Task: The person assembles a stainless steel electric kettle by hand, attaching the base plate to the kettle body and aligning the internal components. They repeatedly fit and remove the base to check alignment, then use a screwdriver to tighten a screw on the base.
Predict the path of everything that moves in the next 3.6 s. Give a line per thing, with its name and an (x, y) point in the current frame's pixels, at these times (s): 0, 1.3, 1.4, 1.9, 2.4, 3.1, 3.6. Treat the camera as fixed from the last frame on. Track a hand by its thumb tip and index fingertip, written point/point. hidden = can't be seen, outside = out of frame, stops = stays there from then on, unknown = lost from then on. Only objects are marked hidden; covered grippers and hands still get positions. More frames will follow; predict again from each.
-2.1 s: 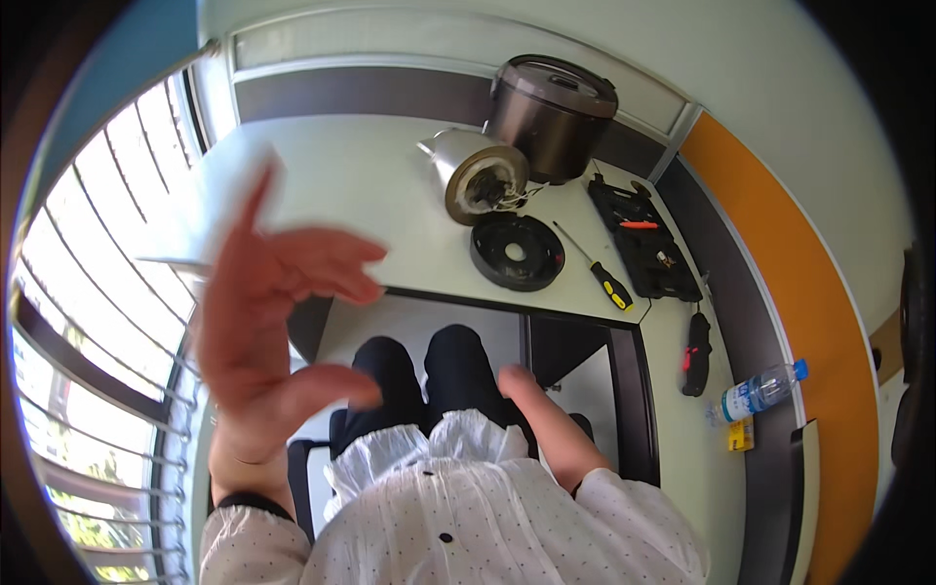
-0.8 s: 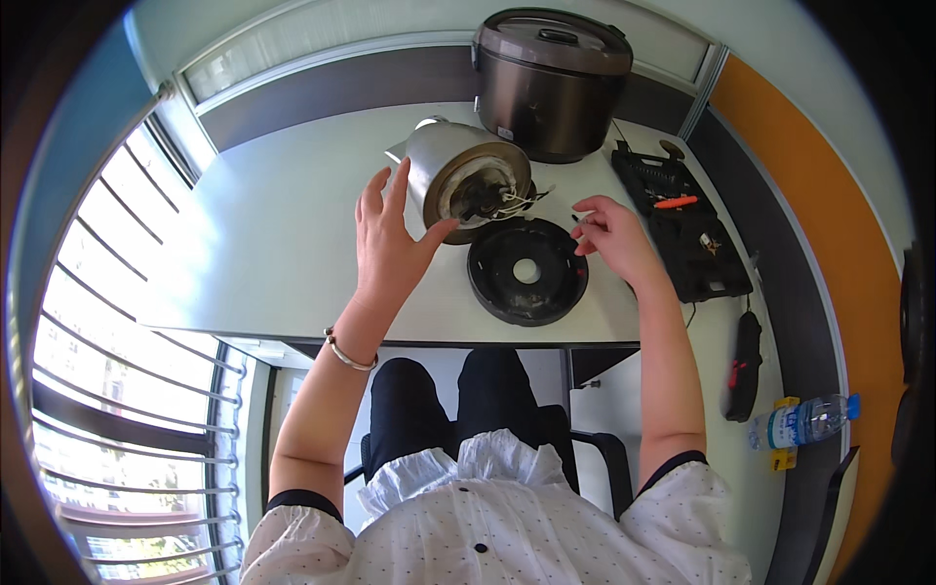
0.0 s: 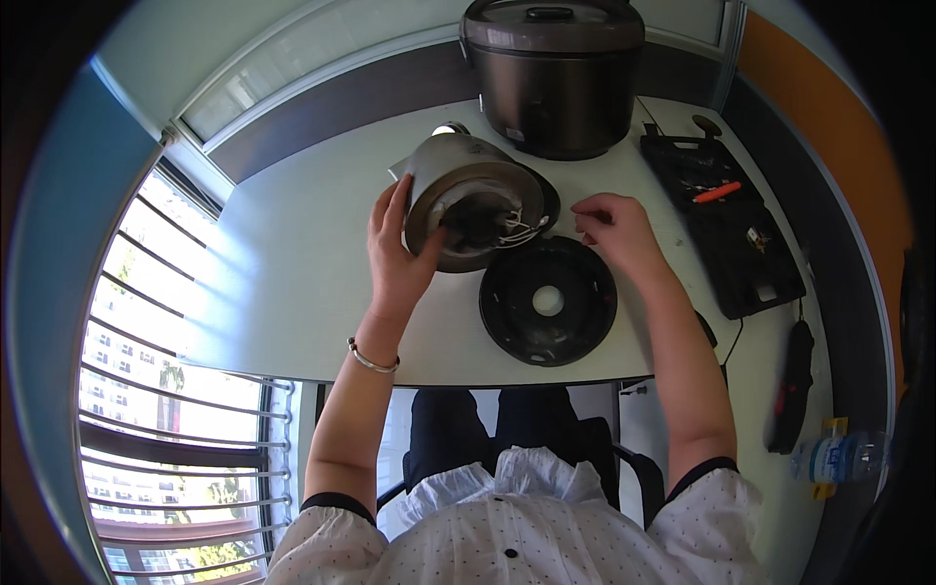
right hand: (581, 219)/(574, 213) (608, 200)/(605, 186) (606, 204)/(603, 192) (604, 211)/(600, 202) (549, 278)/(548, 266) (534, 259)/(532, 249) (541, 264)/(540, 255)

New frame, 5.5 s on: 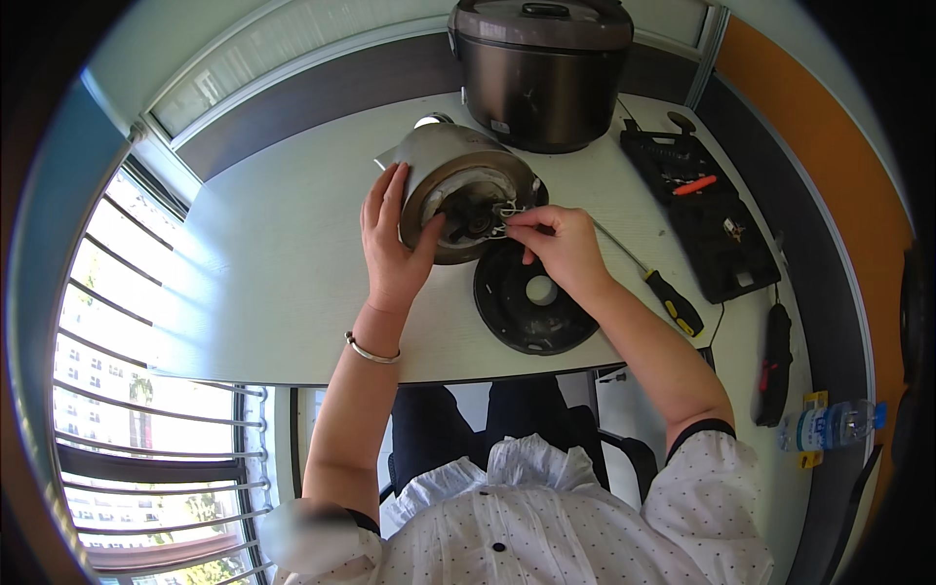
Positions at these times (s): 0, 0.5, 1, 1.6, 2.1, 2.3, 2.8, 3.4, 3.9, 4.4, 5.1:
round black plastic base plate: (537, 295) (537, 295) (537, 295) (537, 295) (545, 291) (543, 295) (518, 300) (484, 254) (474, 249) (469, 240) (467, 262)
left hand: (436, 218)/(407, 165) (439, 218)/(408, 166) (438, 217)/(406, 164) (451, 264)/(451, 224) (528, 359)/(534, 340) (518, 359)/(520, 340) (494, 345)/(477, 320) (452, 300)/(431, 268) (440, 291)/(420, 260) (428, 277)/(411, 255) (397, 286)/(392, 256)
right hand: (511, 232)/(509, 227) (538, 241)/(534, 233) (575, 221)/(574, 214) (593, 216)/(592, 206) (592, 217)/(591, 209) (599, 211)/(598, 201) (541, 215)/(537, 215) (537, 193)/(532, 190) (525, 184)/(521, 181) (527, 169)/(524, 168) (614, 224)/(608, 219)

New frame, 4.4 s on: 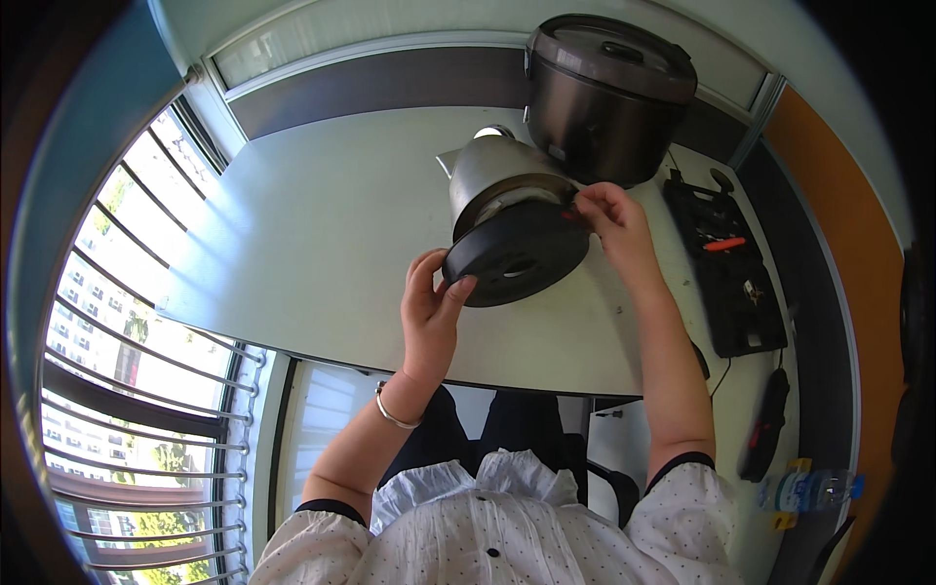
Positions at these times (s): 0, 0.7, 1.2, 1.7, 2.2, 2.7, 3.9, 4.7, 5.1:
round black plastic base plate: (516, 254) (504, 274) (485, 275) (478, 269) (471, 268) (454, 248) (490, 229) (484, 228) (462, 254)
left hand: (468, 281)/(456, 256) (438, 283)/(436, 253) (412, 277)/(417, 246) (404, 262)/(416, 243) (399, 259)/(428, 250) (389, 256)/(417, 240) (421, 243)/(430, 223) (416, 251)/(424, 227) (397, 268)/(408, 234)
right hand: (578, 199)/(575, 198) (643, 266)/(639, 261) (646, 263)/(641, 261) (587, 239)/(579, 250) (586, 265)/(563, 300) (595, 232)/(587, 223) (595, 215)/(581, 230) (598, 217)/(578, 215) (583, 218)/(565, 215)

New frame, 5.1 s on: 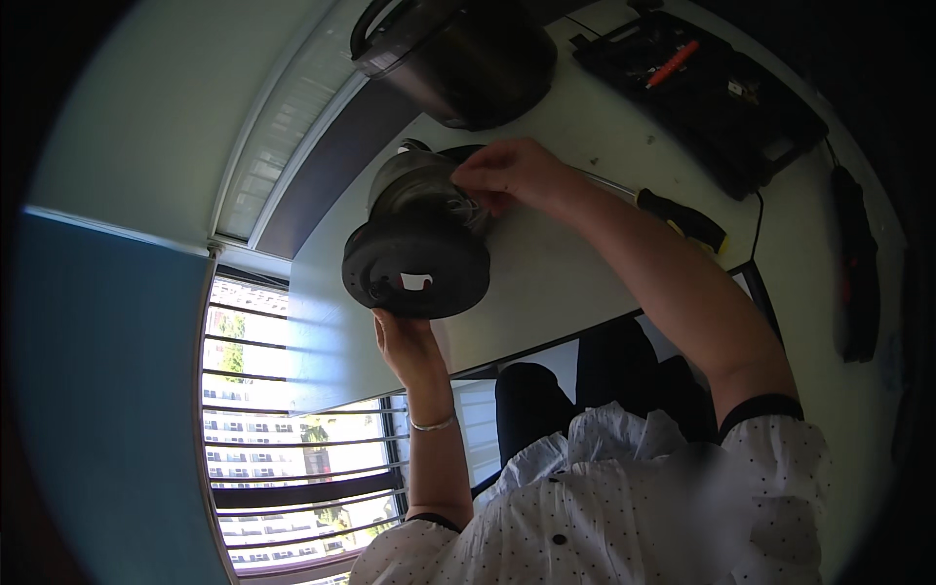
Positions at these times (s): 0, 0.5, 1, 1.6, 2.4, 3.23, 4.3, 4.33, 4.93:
round black plastic base plate: (415, 269) (412, 274) (432, 231) (440, 224) (558, 169) (507, 202) (479, 188) (480, 188) (475, 197)
left hand: (371, 312)/(376, 279) (367, 317)/(370, 285) (382, 285)/(396, 262) (393, 274)/(400, 259) (477, 248)/(431, 214) (449, 254)/(461, 256) (451, 246)/(459, 252) (450, 246)/(458, 252) (422, 262)/(432, 261)
right hand: (456, 180)/(456, 183) (445, 222)/(448, 222) (468, 169)/(463, 196) (464, 206)/(474, 177) (525, 130)/(510, 115) (515, 169)/(504, 147) (504, 166)/(508, 147) (504, 166)/(509, 148) (497, 175)/(499, 150)

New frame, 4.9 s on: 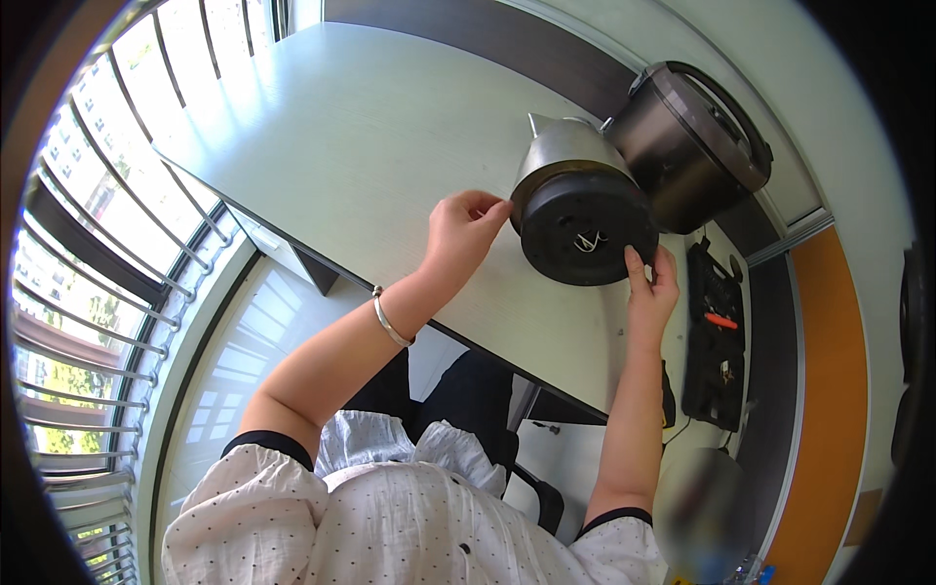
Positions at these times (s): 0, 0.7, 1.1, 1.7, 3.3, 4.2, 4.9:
stainless steel kettle body: (566, 155) (576, 153) (577, 151) (579, 151) (616, 169) (636, 185) (643, 266)
round black plastic base plate: (588, 228) (580, 222) (580, 223) (582, 223) (567, 214) (565, 216) (570, 274)
left hand: (510, 207)/(501, 210) (536, 216)/(535, 152) (530, 212)/(529, 157) (533, 213)/(536, 162) (531, 181)/(537, 139) (530, 220)/(538, 136) (523, 280)/(548, 217)
right hand: (627, 251)/(640, 239) (621, 240)/(637, 226) (622, 239)/(639, 225) (626, 240)/(638, 231) (579, 255)/(621, 223) (569, 262)/(615, 225) (566, 316)/(633, 269)

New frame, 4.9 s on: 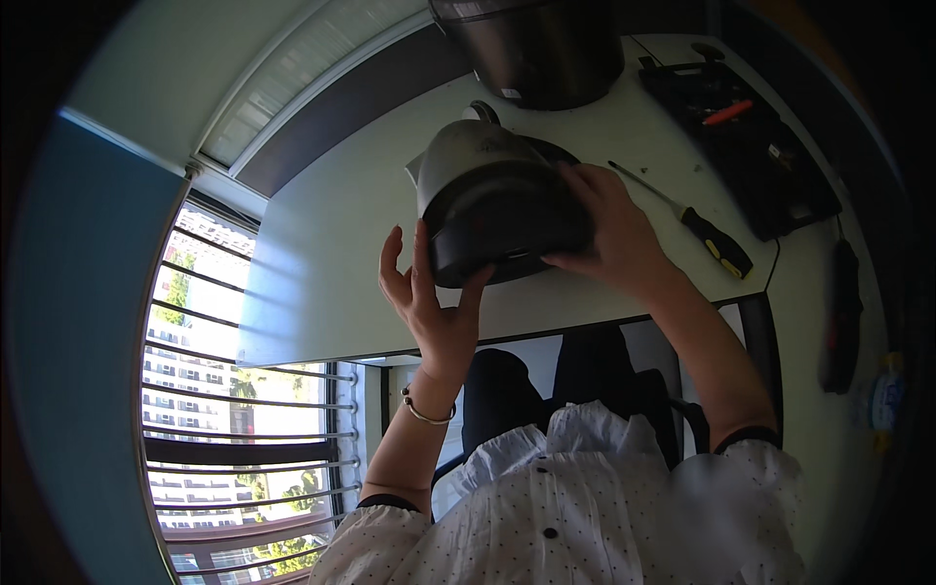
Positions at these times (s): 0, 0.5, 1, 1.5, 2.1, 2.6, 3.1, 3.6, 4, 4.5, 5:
stainless steel kettle body: (483, 158) (483, 158) (483, 158) (483, 158) (483, 158) (483, 158) (483, 158) (483, 158) (483, 158) (483, 158) (501, 151)
round black plastic base plate: (507, 230) (522, 338) (454, 373) (457, 371) (466, 334) (472, 271) (495, 225) (490, 227) (485, 229) (479, 230) (477, 227)
left hand: (481, 267)/(421, 225) (469, 344)/(446, 325) (400, 374)/(380, 351) (398, 376)/(386, 344) (411, 340)/(390, 315) (428, 292)/(417, 274) (453, 265)/(423, 237) (448, 259)/(422, 237) (435, 253)/(416, 238) (424, 245)/(400, 227) (412, 242)/(389, 227)
right hand: (554, 257)/(564, 167) (609, 306)/(581, 257) (519, 278)/(504, 256) (518, 278)/(510, 266) (579, 213)/(578, 210) (568, 211)/(573, 205) (570, 190)/(589, 171) (568, 201)/(566, 192) (561, 205)/(561, 195) (562, 216)/(551, 193) (530, 258)/(530, 150)

